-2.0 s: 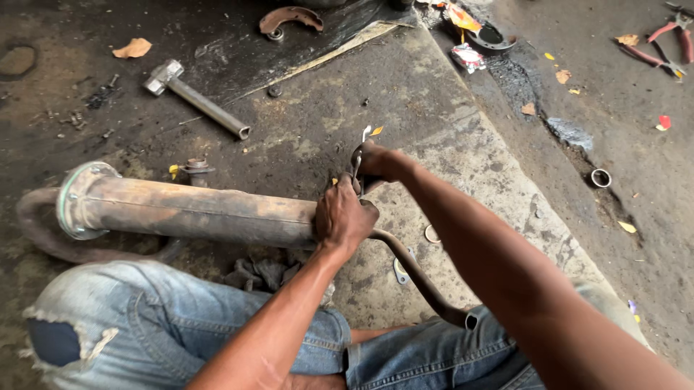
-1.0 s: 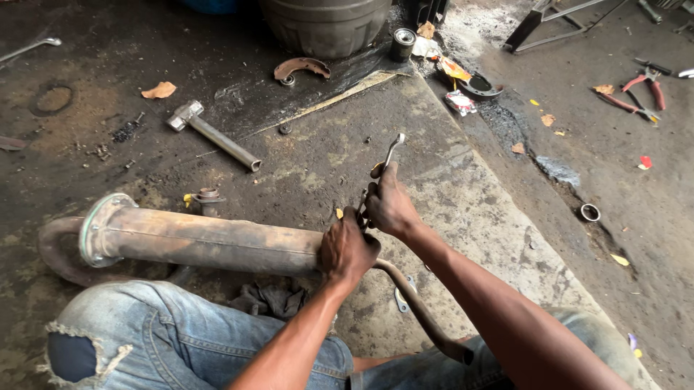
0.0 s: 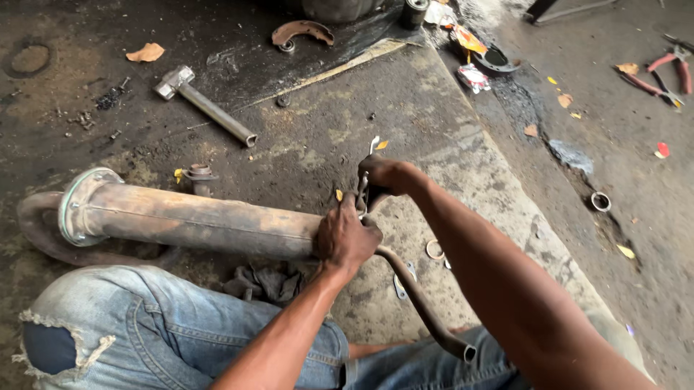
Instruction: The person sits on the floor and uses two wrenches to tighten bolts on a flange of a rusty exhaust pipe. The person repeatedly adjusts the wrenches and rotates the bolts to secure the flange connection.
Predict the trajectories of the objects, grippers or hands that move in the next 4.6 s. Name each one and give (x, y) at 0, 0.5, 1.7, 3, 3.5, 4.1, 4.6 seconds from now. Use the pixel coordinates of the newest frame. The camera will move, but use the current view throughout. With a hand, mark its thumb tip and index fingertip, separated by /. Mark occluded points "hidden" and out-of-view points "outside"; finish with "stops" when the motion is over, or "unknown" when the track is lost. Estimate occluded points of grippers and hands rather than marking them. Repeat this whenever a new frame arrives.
rusty exhaust pipe with flanges: (222, 226) (224, 231) (220, 234) (219, 227) (220, 234) (215, 238) (216, 241)
long silver ring wrench: (365, 177) (396, 182) (392, 186) (382, 169) (395, 176) (394, 195) (394, 203)
left hand: (362, 226)/(359, 207) (362, 226)/(356, 208) (360, 232)/(361, 211) (365, 226)/(362, 211) (344, 184)/(357, 216) (345, 186)/(362, 218) (368, 182)/(377, 195)
right hand: (370, 206)/(365, 182) (383, 183)/(384, 183) (406, 150)/(416, 147) (380, 133)/(383, 138) (393, 176)/(404, 156) (390, 188)/(395, 189) (398, 171)/(394, 173)

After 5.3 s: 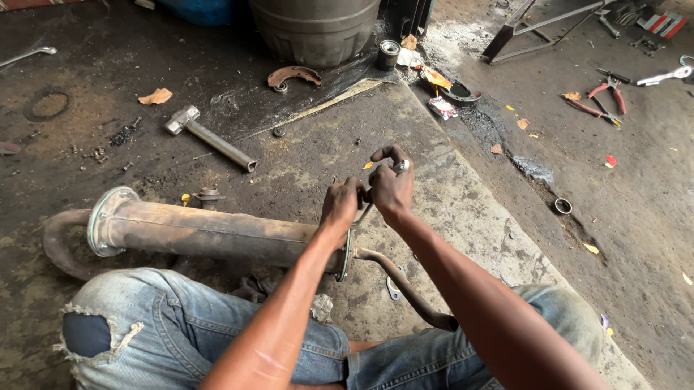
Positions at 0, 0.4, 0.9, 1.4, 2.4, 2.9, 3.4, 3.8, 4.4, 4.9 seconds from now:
rusty exhaust pipe with flanges: (230, 237) (226, 237) (228, 233) (226, 229) (218, 246) (218, 250) (218, 252) (219, 255) (215, 257) (217, 249)
long silver ring wrench: (380, 193) (377, 189) (372, 178) (369, 173) (380, 187) (376, 214) (374, 208) (377, 203) (371, 202) (369, 202)
left hand: (354, 179)/(356, 202) (347, 182)/(360, 199) (348, 187)/(350, 204) (353, 186)/(351, 204) (345, 192)/(356, 207) (345, 192)/(352, 213) (346, 193)/(354, 214) (348, 194)/(358, 210) (345, 190)/(343, 210) (346, 190)/(345, 209)
right hand: (385, 173)/(376, 161) (379, 165)/(373, 168) (377, 154)/(374, 157) (375, 148)/(372, 153) (375, 185)/(377, 183) (366, 215)/(370, 218) (369, 206)/(372, 207) (377, 169)/(386, 175) (380, 168)/(386, 183) (380, 163)/(390, 169)

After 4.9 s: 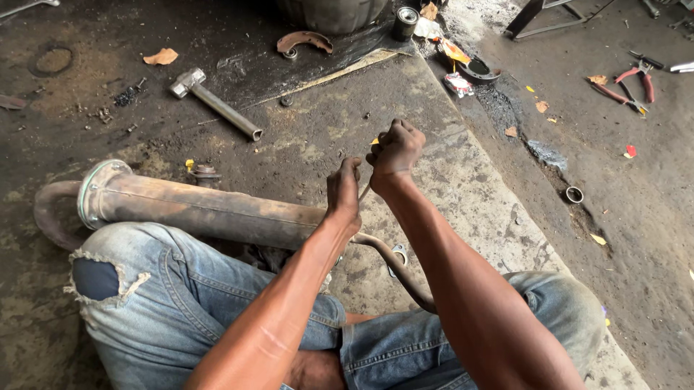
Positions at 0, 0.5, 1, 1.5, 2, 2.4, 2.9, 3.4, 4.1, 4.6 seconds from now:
rusty exhaust pipe with flanges: (221, 214) (221, 216) (208, 233) (215, 225) (218, 224) (213, 228) (216, 225) (216, 227) (213, 229) (207, 234)
long silver ring wrench: (376, 175) (373, 172) (366, 173) (367, 171) (369, 173) (382, 176) (379, 214) (380, 205) (387, 188) (377, 205)
left hand: (353, 162)/(351, 182) (349, 162)/(360, 170) (342, 174)/(348, 191) (348, 181)/(346, 201) (347, 173)/(350, 195) (359, 181)/(362, 197) (357, 176)/(359, 205) (359, 178)/(359, 207) (364, 187)/(357, 199) (353, 185)/(359, 198)
right hand: (390, 136)/(400, 142) (387, 126)/(394, 132) (377, 127)/(379, 127) (375, 121)/(375, 125) (366, 135)/(363, 140) (384, 161)/(384, 157) (381, 215)/(382, 212) (385, 206)/(383, 202) (392, 161)/(387, 154) (369, 200)/(391, 203)

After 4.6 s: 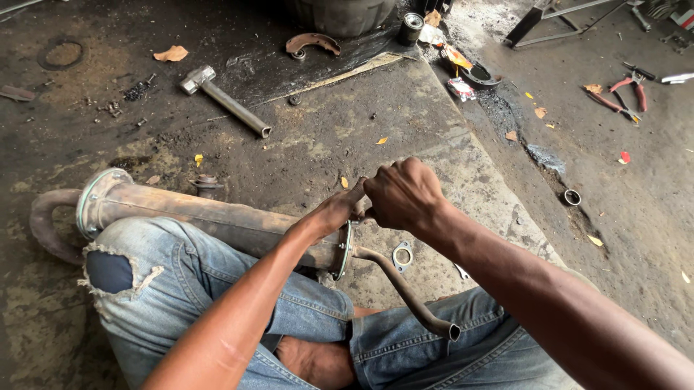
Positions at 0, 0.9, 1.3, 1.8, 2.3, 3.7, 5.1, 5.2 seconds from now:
long silver ring wrench: (386, 200) (380, 202) (380, 205) (381, 208) (378, 199) (371, 194) (385, 206) (386, 206)
left hand: (363, 181)/(367, 196) (362, 188)/(374, 199) (361, 188)/(371, 195) (359, 195)/(364, 207) (353, 188)/(363, 201) (345, 188)/(346, 213) (356, 206)/(357, 221) (355, 205)/(357, 221)
right hand: (379, 196)/(400, 199) (389, 193)/(402, 197) (384, 184)/(391, 192) (381, 180)/(393, 192) (372, 164)/(387, 180) (376, 165)/(385, 172) (394, 213)/(396, 214) (392, 212)/(395, 214)

